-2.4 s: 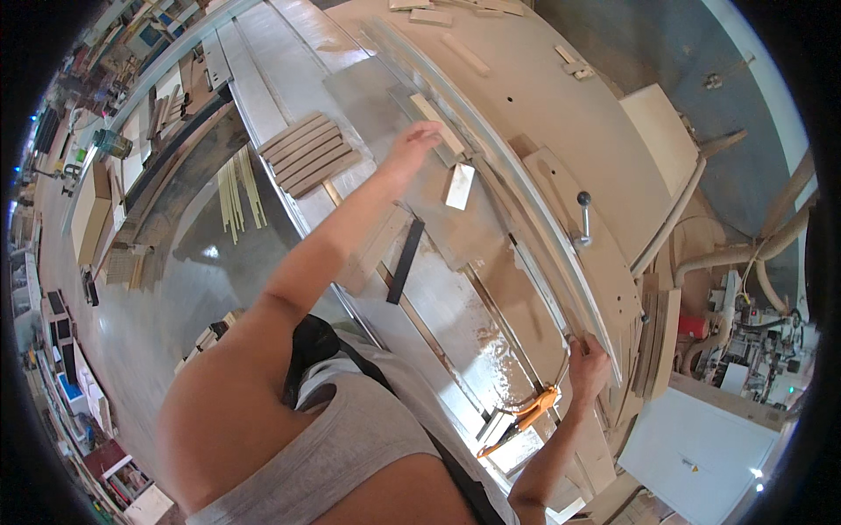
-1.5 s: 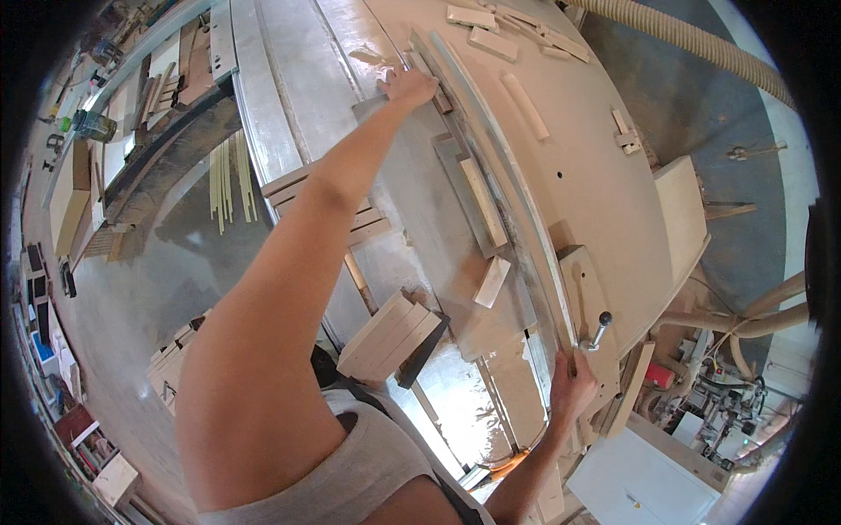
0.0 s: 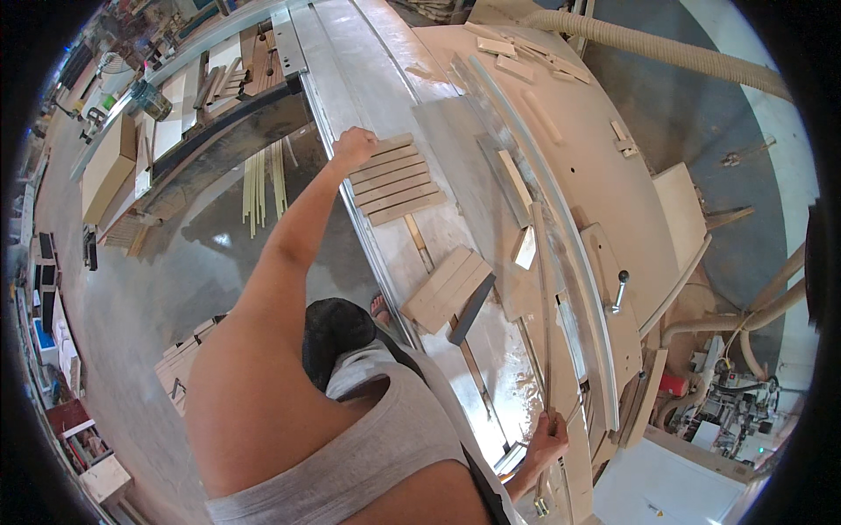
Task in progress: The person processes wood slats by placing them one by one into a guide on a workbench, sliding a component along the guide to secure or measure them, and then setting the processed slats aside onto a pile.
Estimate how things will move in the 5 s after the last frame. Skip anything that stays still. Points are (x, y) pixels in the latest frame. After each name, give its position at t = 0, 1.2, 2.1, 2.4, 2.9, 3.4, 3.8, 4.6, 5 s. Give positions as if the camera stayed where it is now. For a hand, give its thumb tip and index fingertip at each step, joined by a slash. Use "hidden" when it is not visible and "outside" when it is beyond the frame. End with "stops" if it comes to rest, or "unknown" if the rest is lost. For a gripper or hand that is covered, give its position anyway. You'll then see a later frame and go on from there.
long thin wooden push stick: (545, 328) (547, 396) (551, 407) (551, 409) (556, 405) (572, 396) (583, 375) (583, 288) (570, 213)
short wooden slat with dark face: (472, 310) (468, 288) (496, 287) (537, 238) (547, 246) (548, 247) (543, 236) (492, 140) (464, 97)
left hand: (370, 143)/(375, 142) (477, 313)/(480, 292) (515, 290)/(508, 278) (542, 248)/(538, 235) (571, 268)/(555, 247) (567, 263)/(548, 244) (565, 255)/(541, 231) (476, 152)/(463, 144) (468, 104)/(451, 99)
right hand: (546, 415)/(554, 414) (539, 458)/(539, 461) (546, 466)/(548, 466) (543, 468)/(547, 468) (550, 465)/(555, 463) (571, 453)/(577, 450) (589, 428)/(595, 424) (602, 357)/(611, 350) (596, 276)/(604, 274)

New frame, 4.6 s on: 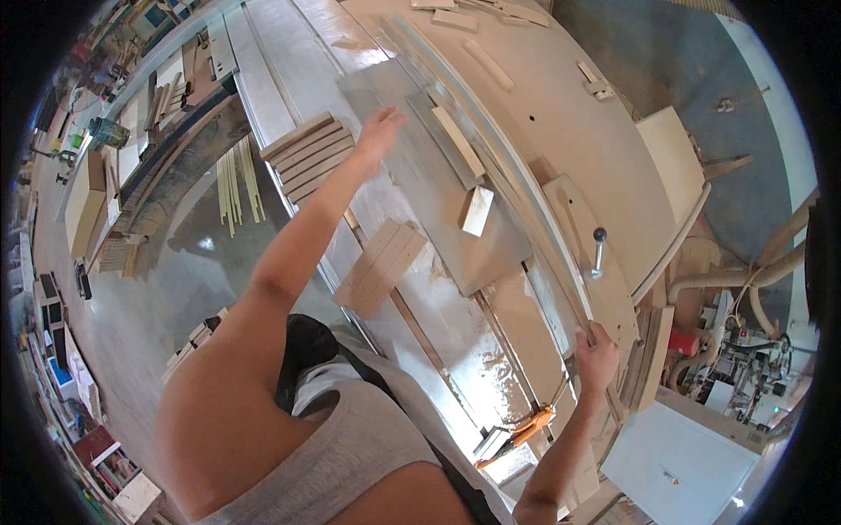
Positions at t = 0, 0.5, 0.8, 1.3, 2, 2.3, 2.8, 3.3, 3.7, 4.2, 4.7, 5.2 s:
long thin wooden push stick: (555, 252) (525, 167) (543, 251) (578, 361) (547, 393) (546, 373) (562, 340) (556, 274) (539, 202) (543, 238) (539, 296) (525, 307)
short wooden slat with dark face: (434, 99) (402, 60) (393, 47) (502, 215) (517, 219) (499, 204) (504, 205) (454, 125) (418, 77) (405, 62) (349, 82) (304, 141)
left hand: (405, 115)/(395, 109) (406, 66)/(390, 65) (401, 52)/(394, 50) (502, 216)/(508, 220) (535, 244)/(530, 228) (515, 219)/(513, 204) (516, 234)/(518, 218) (434, 150)/(437, 133) (404, 83)/(398, 78) (404, 59)/(394, 57) (352, 98)/(351, 86) (319, 145)/(317, 126)
right hand: (583, 332)/(594, 322) (562, 238)/(573, 235) (566, 353)/(575, 346) (551, 438)/(548, 446) (544, 455)/(548, 454) (554, 437)/(563, 433) (569, 398)/(577, 397) (581, 352)/(592, 344) (573, 274)/(583, 268) (570, 324)/(578, 326) (541, 395)/(546, 392) (532, 403)/(539, 405)

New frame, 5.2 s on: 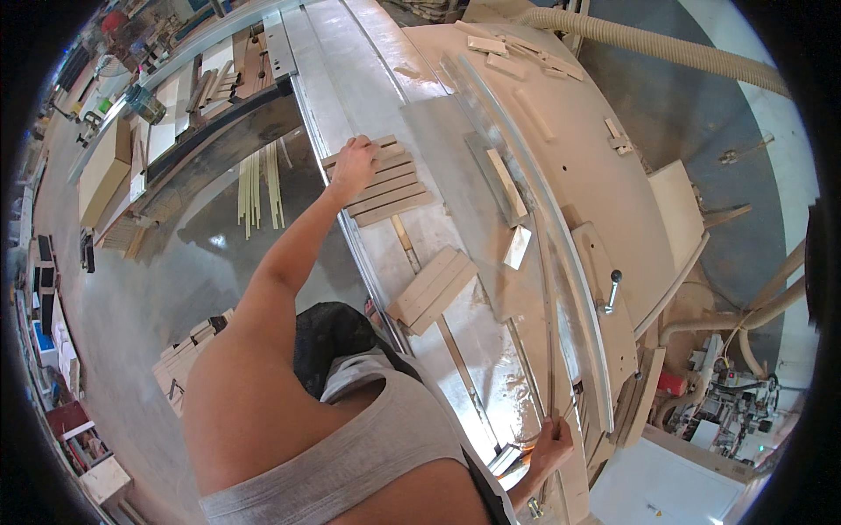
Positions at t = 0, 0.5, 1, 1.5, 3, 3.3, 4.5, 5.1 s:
long thin wooden push stick: (548, 335) (543, 336) (542, 341) (544, 356) (552, 399) (553, 402) (571, 374) (579, 311)
short wooden slat: (444, 298) (444, 298) (444, 298) (444, 298) (491, 265) (523, 278) (544, 243) (504, 168)
left hand: (376, 164)/(376, 146) (378, 156)/(368, 132) (318, 149)/(336, 148) (322, 155)/(341, 153) (481, 270)/(477, 258) (523, 270)/(522, 264) (548, 258)/(547, 239) (497, 179)/(498, 164)
right hand: (549, 420)/(554, 423) (541, 424)/(546, 427) (542, 422)/(548, 422) (539, 437)/(546, 435) (541, 461)/(541, 463) (546, 462)/(548, 462) (577, 433)/(585, 429) (599, 384)/(608, 377)

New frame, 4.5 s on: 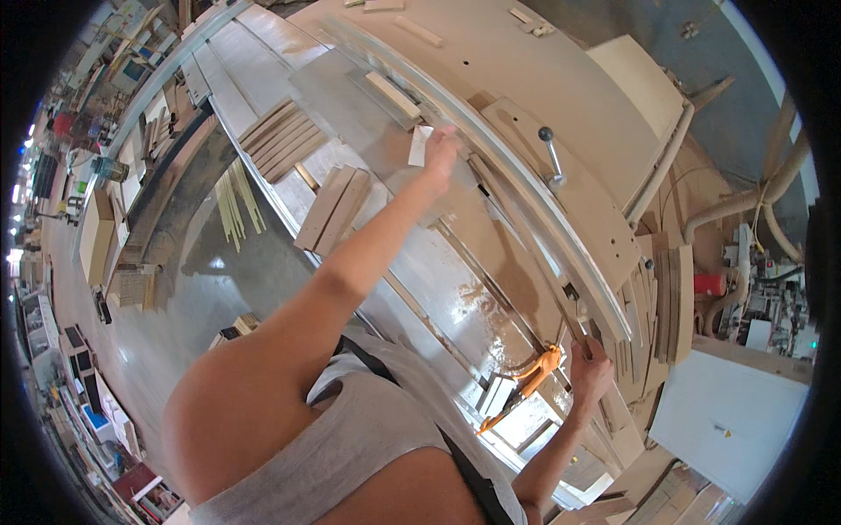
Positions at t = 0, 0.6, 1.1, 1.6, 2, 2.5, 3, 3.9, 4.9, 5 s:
long thin wooden push stick: (547, 273) (526, 194) (476, 124) (495, 171) (535, 239) (549, 310) (541, 324) (536, 241) (461, 112) (485, 137)
short wooden slat: (444, 131) (391, 87) (360, 64) (339, 49) (400, 65) (456, 147) (468, 149) (431, 121) (340, 47) (342, 49)
left hand: (461, 147)/(458, 130) (369, 93)/(369, 81) (353, 62)/(341, 65) (344, 52)/(333, 54) (405, 66)/(414, 60) (467, 163)/(468, 148) (489, 160)/(481, 151) (445, 144)/(443, 129) (342, 54)/(332, 59) (344, 52)/(334, 56)
right hand: (577, 345)/(588, 339) (580, 274)/(591, 262) (528, 175)/(540, 171) (542, 251)/(554, 244) (544, 342)/(546, 353) (541, 406)/(543, 413) (556, 402)/(563, 399) (572, 312)/(584, 306) (512, 158)/(525, 160) (527, 205)/(537, 210)

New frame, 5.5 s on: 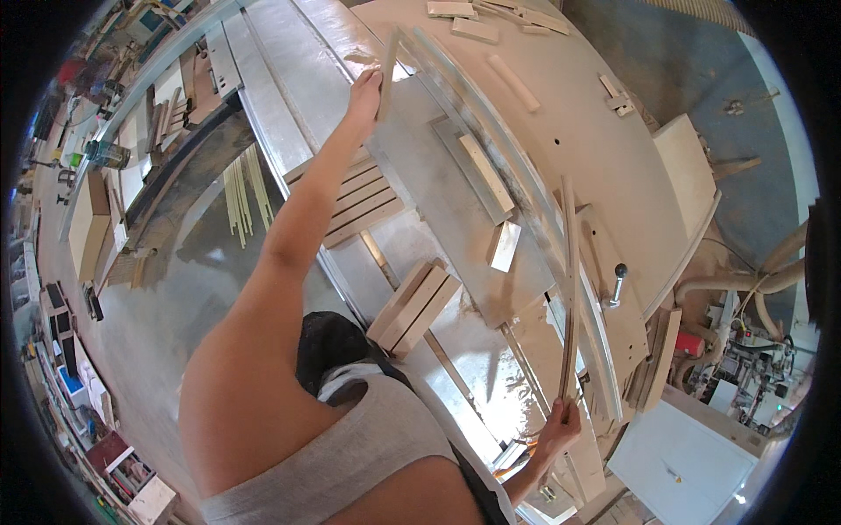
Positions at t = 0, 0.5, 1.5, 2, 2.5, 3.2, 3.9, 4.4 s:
long thin wooden push stick: (573, 308) (557, 316) (559, 355) (550, 371) (570, 390) (563, 390) (580, 349) (576, 280)
short wooden slat: (388, 76) (338, 176) stops
short wooden slat: (399, 299) (399, 299) (399, 299) (411, 296) (526, 276) (539, 248) (538, 245) hidden
left hand: (387, 79)/(388, 75) (334, 186)/(331, 169) (385, 214)/(371, 184) (417, 301)/(407, 280) (518, 267)/(515, 256) (550, 251)/(546, 237) (534, 269)/(536, 245) (438, 178)/(436, 156)
right hand: (559, 402)/(564, 400) (554, 400)/(558, 403) (545, 435)/(544, 442) (545, 441)/(545, 449) (566, 453)/(569, 452) (563, 453)/(568, 451) (586, 410)/(594, 406) (596, 357)/(606, 350)

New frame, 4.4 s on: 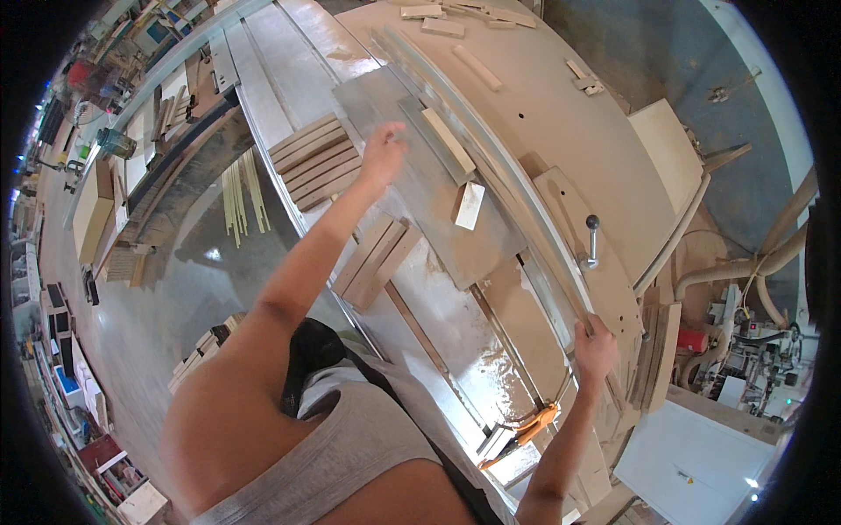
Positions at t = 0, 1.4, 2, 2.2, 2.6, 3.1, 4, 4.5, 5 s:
long thin wooden push stick: (551, 244) (565, 345) (545, 385) (548, 374) (557, 354) (553, 288) (516, 186) (531, 261) (511, 275)
short wooden slat: hidden (503, 199) (507, 216) (502, 208) (495, 195) (478, 161) (390, 62) (379, 48) (322, 157)
left hand: (403, 146)/(403, 128) (497, 212)/(514, 215) (515, 238)/(518, 220) (512, 222)/(516, 209) (505, 213)/(507, 198) (470, 189)/(478, 176) (398, 67)/(383, 68) (372, 63)/(372, 60) (322, 167)/(317, 153)
right hand: (580, 325)/(591, 317) (548, 429)/(545, 440) (537, 447)/(541, 447) (549, 439)/(557, 437) (568, 416)/(576, 411) (580, 366)/(589, 360) (554, 257)/(565, 254) (541, 363)/(548, 363) (530, 374)/(537, 374)

